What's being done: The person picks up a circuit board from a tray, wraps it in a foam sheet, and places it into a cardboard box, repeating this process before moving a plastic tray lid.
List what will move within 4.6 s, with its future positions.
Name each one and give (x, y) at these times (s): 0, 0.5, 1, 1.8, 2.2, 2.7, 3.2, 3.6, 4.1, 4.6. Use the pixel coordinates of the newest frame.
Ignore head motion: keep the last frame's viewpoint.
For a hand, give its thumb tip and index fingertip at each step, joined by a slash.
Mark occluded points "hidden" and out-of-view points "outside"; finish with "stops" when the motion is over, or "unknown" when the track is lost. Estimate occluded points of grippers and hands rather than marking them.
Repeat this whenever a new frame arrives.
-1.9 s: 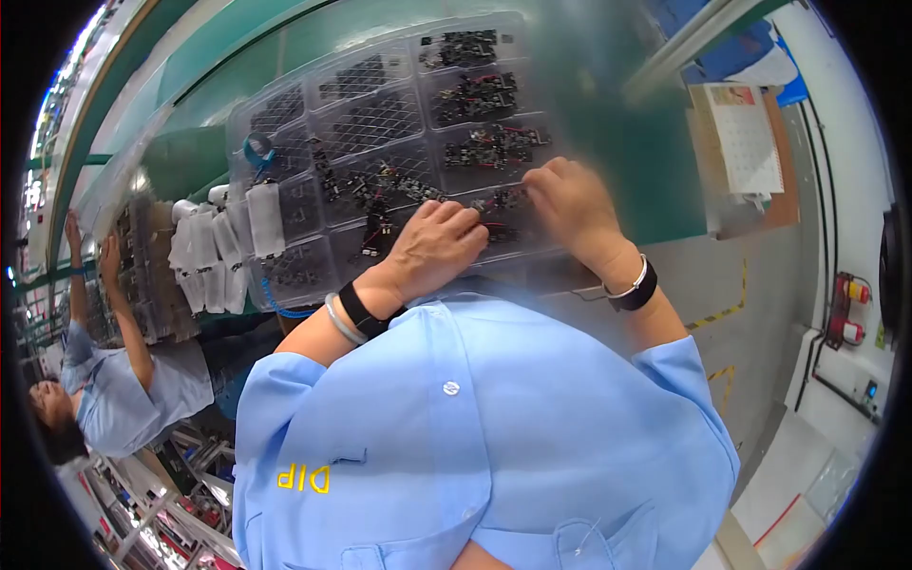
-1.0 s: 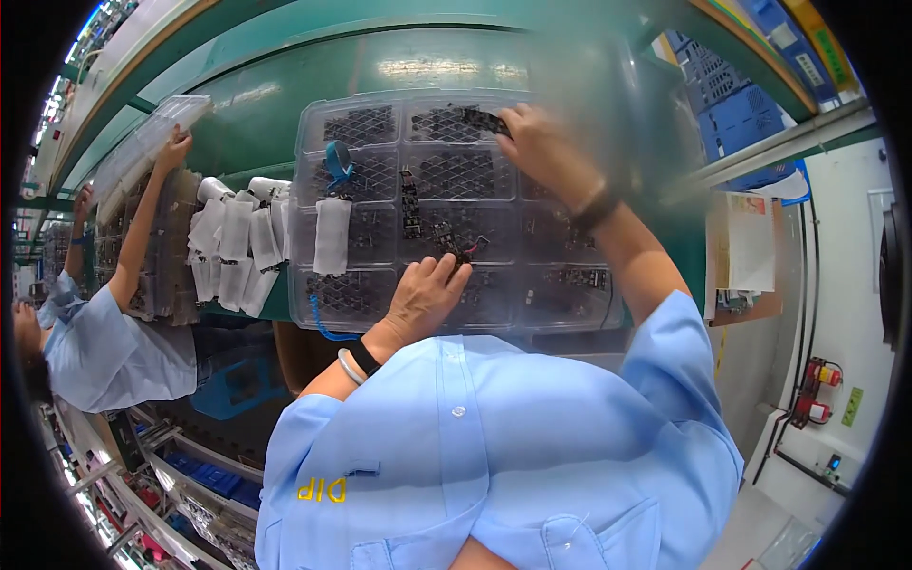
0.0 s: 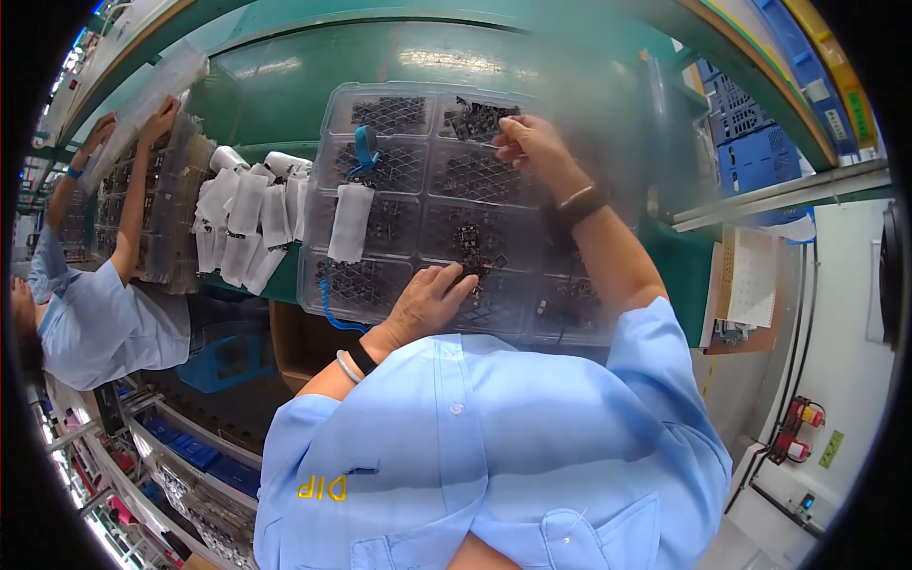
blue anti-static wrist strap: (365, 147) (365, 147) (365, 147) (365, 147) (365, 147) (365, 147) (365, 147) (350, 133) (242, 266) (277, 353)
narrow black circuit board: (467, 238) (466, 238) (481, 173) (493, 167) hidden hidden hidden hidden hidden hidden
black circuit board with red wires: (472, 271) (448, 282) (424, 224) (489, 185) (492, 178) (460, 177) hidden hidden hidden hidden
left hand: (458, 295)/(475, 278) (432, 307)/(452, 294) (405, 254)/(422, 233) (473, 204)/(486, 198) (477, 214)/(489, 204) (412, 206)/(417, 171) (346, 167)/(339, 147) (299, 186)/(307, 171) (245, 261)/(255, 228) (266, 353)/(254, 306)
right hand: (501, 123)/(500, 127) (486, 249)/(457, 238) (516, 184)/(518, 166) (501, 129)/(499, 115) (503, 140)/(503, 123) (488, 176)/(487, 168) (433, 179)/(438, 175) (345, 145)/(355, 132) (259, 295)/(261, 281) (323, 384)/(320, 370)

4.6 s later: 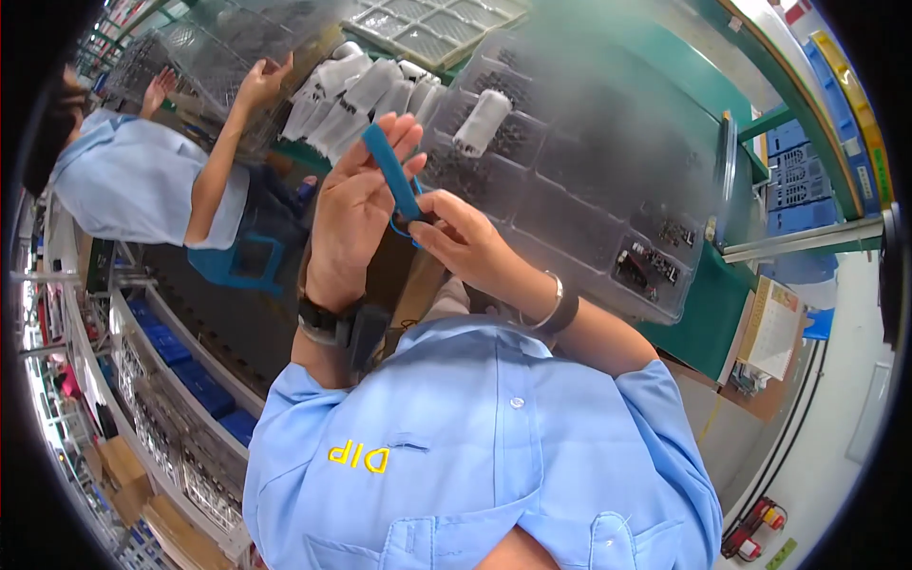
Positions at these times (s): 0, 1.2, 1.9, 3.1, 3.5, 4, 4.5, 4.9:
white foam wrapping sheet: (482, 123) (482, 123) (482, 123) (482, 123) (482, 123) (482, 123) (492, 116) (518, 125)
blue anti-static wrist strap: (392, 174) (380, 315) hidden hidden hidden hidden hidden hidden
left hand: (382, 168)/(395, 122) (417, 197)/(428, 187) (385, 152)/(395, 138) (507, 240)/(531, 232) (427, 79)/(441, 74) (438, 96)/(447, 84) (465, 128)/(484, 111) (473, 123)/(494, 111)
right hand: (417, 232)/(418, 220) (429, 332)/(401, 319) (520, 223)/(509, 206) (520, 126)/(518, 118) (413, 168)/(417, 160) (370, 200)/(385, 185) (486, 126)/(520, 109) (530, 130)/(524, 118)

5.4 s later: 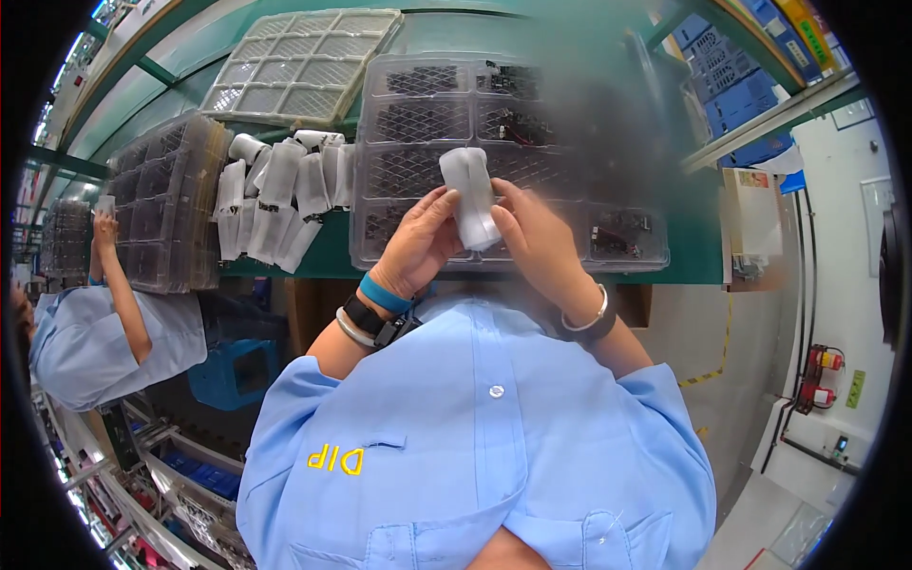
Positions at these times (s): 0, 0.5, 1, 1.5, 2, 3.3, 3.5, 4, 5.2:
white foam wrapping sheet: (470, 198) (491, 210) (505, 202) (509, 185) (509, 175) (522, 165) (516, 161) (531, 151) (510, 168)
left hand: (449, 193)/(466, 182) (476, 200)/(463, 180) (485, 214)/(477, 190) (502, 219)/(486, 179) (502, 210)/(489, 171) (523, 176)/(512, 152) (516, 184)/(501, 151) (529, 169)/(520, 137) (523, 212)/(488, 150)
right hand: (491, 217)/(499, 185) (513, 249)/(511, 212) (511, 242)/(504, 212) (515, 220)/(515, 199) (515, 205)/(522, 196) (528, 179)/(535, 172) (525, 183)/(530, 175) (544, 171)/(551, 162) (526, 183)/(532, 181)

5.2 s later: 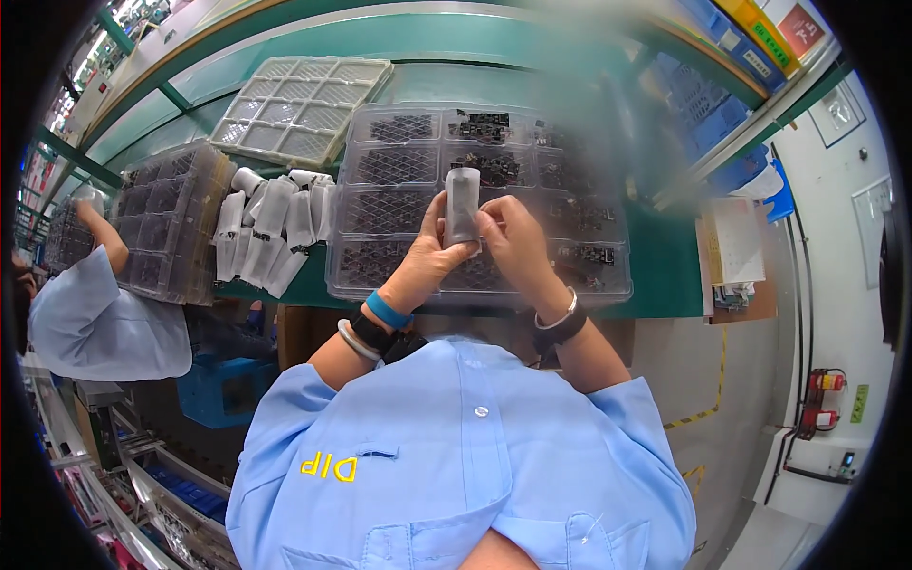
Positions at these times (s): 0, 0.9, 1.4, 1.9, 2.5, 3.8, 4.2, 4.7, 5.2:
white foam wrapping sheet: (462, 205) (443, 214) (457, 211) (444, 186) (431, 143) (448, 101) (488, 105) (512, 91) (559, 114)
bunch of black circuit boards: hidden hidden (430, 220) (413, 226) (405, 220) (385, 215) (379, 207) (391, 209) (383, 206)
left hand: (475, 246)/(449, 191) (442, 223)/(460, 196) (423, 202)/(451, 192) (412, 208)/(433, 202) (399, 205)/(416, 193) (394, 197)/(411, 184) (391, 197)/(407, 178) (394, 195)/(412, 179) (381, 197)/(392, 180)
right hand: (477, 219)/(485, 217) (485, 202)/(478, 209) (516, 183)/(506, 183) (504, 120)/(491, 122) (457, 39)/(433, 37) outside outside outside (762, 9)/(758, 1)

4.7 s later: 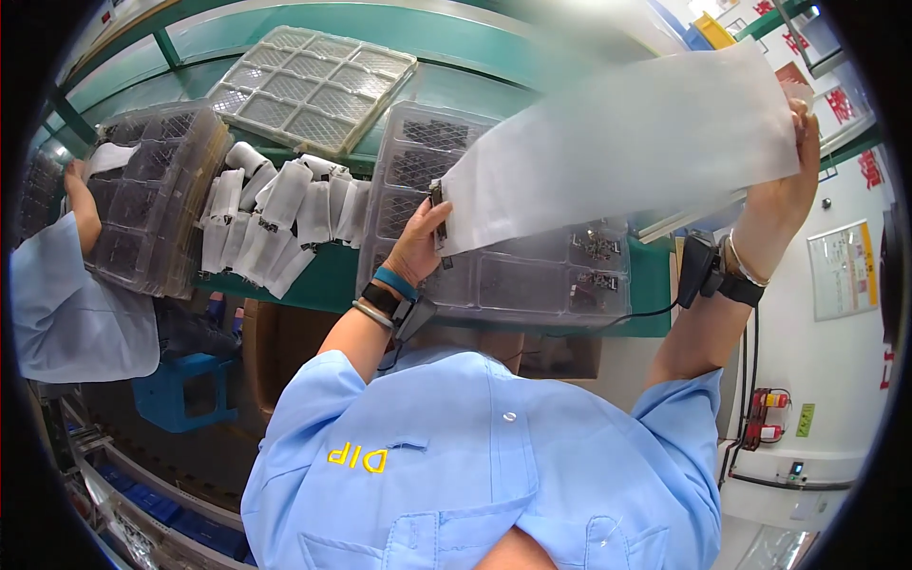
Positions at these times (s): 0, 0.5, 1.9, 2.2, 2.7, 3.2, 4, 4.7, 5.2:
white foam wrapping sheet: (620, 150) (626, 167) (680, 252) (676, 283) (656, 282) (540, 279) (502, 331) (523, 305) (590, 374)
left hand: (448, 205)/(460, 191) (432, 205)/(439, 188) (505, 281)/(521, 263) (510, 303)/(533, 279) (527, 282)/(523, 261) (526, 277)/(529, 243) (486, 326)/(493, 317) (505, 256)/(529, 273) (544, 284)/(551, 288)
right hand: (804, 125)/(794, 107) (803, 145)/(801, 135) (829, 232)/(821, 229) (822, 260)/(812, 259) (761, 262)/(754, 257) (584, 230)/(569, 239) (557, 259)/(547, 264) (519, 351)/(523, 342) (608, 373)/(609, 365)

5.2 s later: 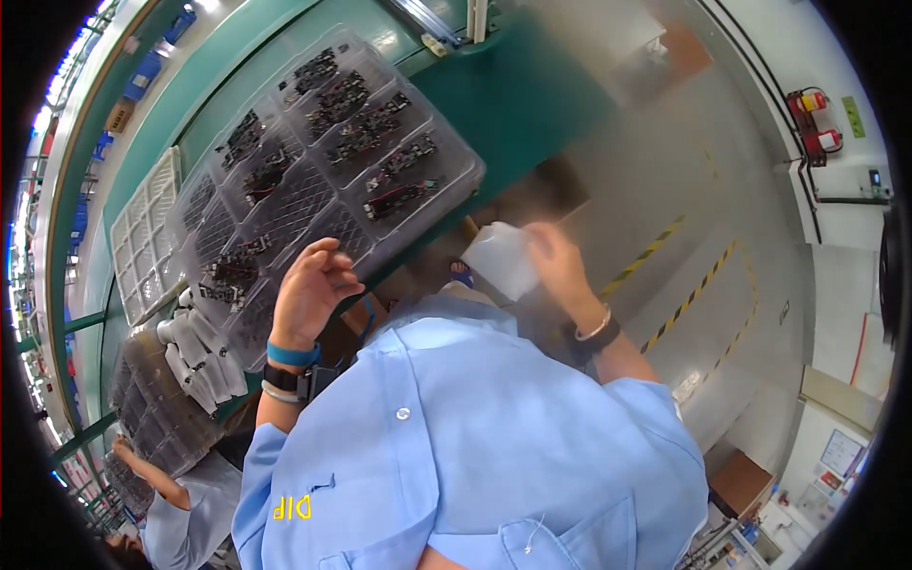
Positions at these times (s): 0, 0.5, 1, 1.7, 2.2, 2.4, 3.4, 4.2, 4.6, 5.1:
white foam wrapping sheet: (503, 259) (514, 208) hidden hidden hidden hidden hidden hidden hidden hidden
bunch of black circuit boards: (232, 271) (232, 271) (232, 271) (270, 252) (301, 256) stops
narrow black circuit board: hidden hidden hidden (249, 239) (197, 201) (192, 209) (175, 236) stops
narrow black circuit board: hidden hidden hidden hidden hidden (199, 277) (192, 214) (195, 217) (195, 209) (180, 216)
left hand: (318, 257)/(338, 244) (288, 317)/(294, 305) (231, 309)/(220, 297) (251, 281)/(240, 269) (231, 282)/(224, 281) (211, 282)/(206, 280) (212, 295)/(207, 283) (216, 295)/(211, 285) (214, 292)/(210, 282) (229, 295)/(209, 270)
right hand: (528, 242)/(525, 229) (514, 205)/(517, 195) (421, 278)/(417, 279) (285, 226)/(275, 209) (221, 185)/(217, 167) (212, 189)/(205, 168) (207, 201)/(205, 189) (202, 205)/(204, 202) (205, 195)/(208, 188) (244, 295)/(247, 273)

